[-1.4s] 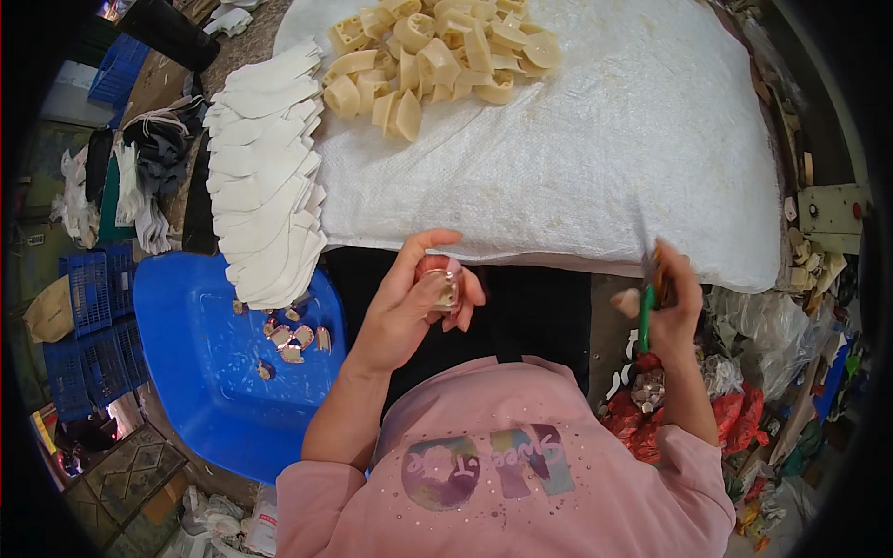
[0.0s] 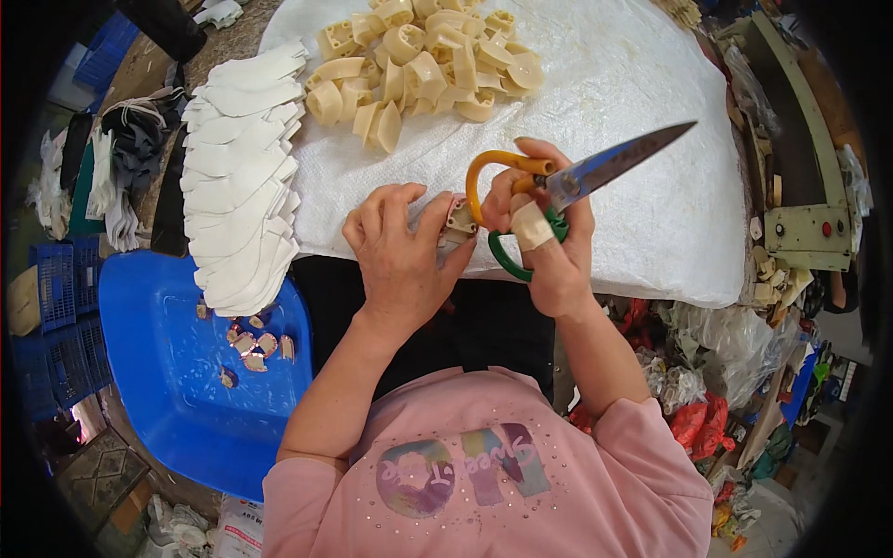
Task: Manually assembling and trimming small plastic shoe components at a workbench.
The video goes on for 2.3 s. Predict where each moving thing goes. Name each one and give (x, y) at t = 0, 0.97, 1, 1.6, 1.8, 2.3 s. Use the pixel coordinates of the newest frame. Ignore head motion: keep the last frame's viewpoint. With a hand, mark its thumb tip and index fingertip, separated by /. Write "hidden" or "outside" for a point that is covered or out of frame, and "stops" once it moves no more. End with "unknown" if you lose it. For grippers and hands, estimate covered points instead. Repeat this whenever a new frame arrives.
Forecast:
small shoe heel with shiny rose-gold wrap: (459, 220) (413, 229) (405, 231) (333, 320) (272, 349) hidden
left hand: (461, 240)/(452, 198) (430, 258)/(414, 191) (412, 261)/(407, 190) (344, 347)/(327, 288) (290, 369)/(271, 330) (231, 265)/(224, 239)
right hand: (515, 210)/(513, 145) (725, 226)/(743, 213) (732, 228)/(749, 219) (708, 173)/(714, 156) (630, 138)/(630, 110) (329, 120)/(316, 97)

